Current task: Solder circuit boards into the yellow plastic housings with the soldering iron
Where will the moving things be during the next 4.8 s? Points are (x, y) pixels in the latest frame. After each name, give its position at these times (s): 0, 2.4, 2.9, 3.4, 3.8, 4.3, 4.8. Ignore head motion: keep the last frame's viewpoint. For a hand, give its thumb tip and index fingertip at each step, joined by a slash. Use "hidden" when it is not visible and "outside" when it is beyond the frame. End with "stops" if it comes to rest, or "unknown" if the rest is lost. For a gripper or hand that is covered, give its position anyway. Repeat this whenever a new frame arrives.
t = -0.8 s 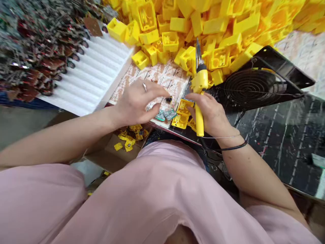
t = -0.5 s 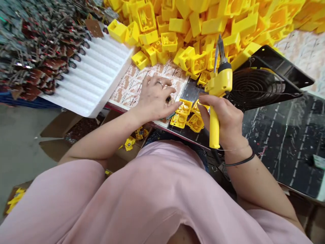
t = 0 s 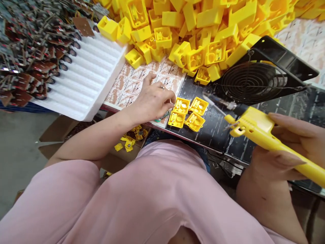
yellow soldering iron: (264, 134) (234, 138) (224, 138) (221, 116) (220, 104) (204, 96) (261, 137)
left hand: (170, 101)/(172, 104) (173, 105)/(171, 108) (173, 106)/(170, 109) (172, 106)/(169, 108) (171, 95)/(169, 94) (155, 87)/(154, 88) (181, 99)/(183, 101)
right hand: (261, 153)/(275, 112) (216, 134)/(228, 125) (205, 134)/(213, 136) unknown

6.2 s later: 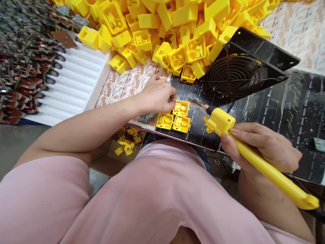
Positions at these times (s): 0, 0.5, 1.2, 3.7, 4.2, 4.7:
yellow soldering iron: (236, 141) (215, 140) (239, 145) (233, 129) hidden hidden
left hand: (170, 102)/(167, 105) (170, 102)/(168, 105) (169, 102)/(167, 105) (173, 104)/(175, 101) (65, 17)/(57, 33) (54, 23)/(63, 50)
right hand: (218, 132)/(220, 134) (201, 133)/(205, 138) (219, 135)/(224, 139) (226, 135)/(240, 110) unknown

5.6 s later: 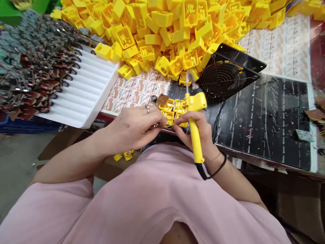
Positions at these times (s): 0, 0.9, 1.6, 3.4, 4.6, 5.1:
yellow soldering iron: (194, 119) (201, 118) (199, 116) (264, 131) (223, 142) (221, 139)
brown circuit board with wires: (165, 126) (172, 122) (171, 115) hidden hidden hidden
left hand: (159, 123)/(163, 127) (173, 123)/(173, 119) (171, 114)/(172, 116) (169, 109)/(169, 112) (171, 107)/(168, 110) (172, 103)/(172, 109)
right hand: (173, 126)/(180, 120) (177, 126)/(184, 118) (176, 123)/(179, 118) (293, 144)/(272, 113) (208, 135)/(213, 133) (208, 133)/(219, 120)

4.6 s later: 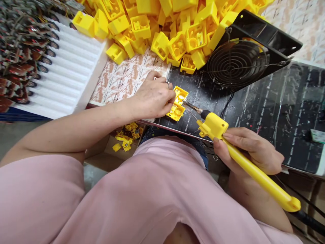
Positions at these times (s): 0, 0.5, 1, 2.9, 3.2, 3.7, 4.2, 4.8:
yellow soldering iron: (227, 146) (226, 143) (231, 145) (234, 144) (256, 142) (257, 136) (242, 117) (186, 99)
left hand: (170, 100)/(166, 103) (171, 95)/(171, 102) (168, 103)/(165, 109) (166, 106)/(168, 102) (177, 120)/(186, 107) (161, 71)/(172, 46) (167, 98)/(173, 83) (151, 105)/(159, 102)
right hand: (211, 135)/(217, 135) (210, 133)/(226, 120) (215, 140)/(225, 125) (218, 135)/(237, 126) (238, 132)/(272, 124) (252, 147)/(272, 112) (214, 119)/(214, 107) (173, 118)/(173, 106)

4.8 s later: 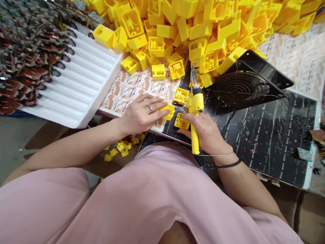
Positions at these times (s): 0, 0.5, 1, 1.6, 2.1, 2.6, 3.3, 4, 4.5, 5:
yellow soldering iron: (195, 113) (201, 117) (203, 119) (200, 122) (204, 121) (202, 119) stops
yellow plastic housing: (168, 112) (166, 112) (180, 119) stops
yellow plastic housing: (182, 121) (187, 123) (190, 127) (192, 128) (193, 125) (192, 123) (192, 123) (192, 122) hidden hidden
yellow plastic housing: (181, 96) (181, 96) (180, 94) (157, 121) stops
green and brown wired circuit board: hidden hidden hidden hidden hidden hidden hidden outside (107, 74) (107, 74)
left hand: (160, 116)/(168, 113) (162, 119)/(171, 101) (175, 97)/(183, 85) (108, 37)/(114, 48) unknown
right hand: (181, 130)/(182, 119) (182, 130)/(188, 118) (185, 133)/(188, 120) (182, 128)/(183, 117) (187, 123)/(190, 114) (188, 122)/(190, 114) (188, 123)/(188, 115) (189, 122)/(188, 113) (188, 122)/(187, 114) (189, 122)/(186, 115)

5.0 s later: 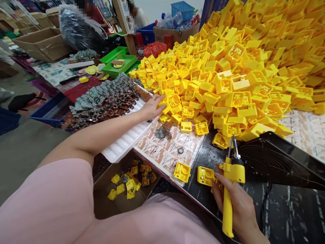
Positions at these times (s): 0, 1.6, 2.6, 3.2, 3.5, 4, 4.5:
yellow plastic housing: hidden (215, 186) (216, 186) (215, 186) (216, 186) (216, 187) (223, 187)
brown circuit board with wires: (144, 95) (145, 98) (152, 144) stops
white foam tray of circuit boards: (127, 134) (132, 124) (125, 129) stops
left hand: (165, 105)/(165, 96) (153, 94)/(154, 80) (141, 111)/(150, 101) (145, 99)/(149, 93) (146, 97)/(150, 90) (148, 90)/(145, 82) unknown
right hand: (214, 182)/(212, 173) (218, 180)/(218, 171) (218, 181)/(217, 168) (218, 180)/(218, 169) (220, 179)/(219, 169) (219, 180)/(217, 170) (212, 183)/(218, 175)

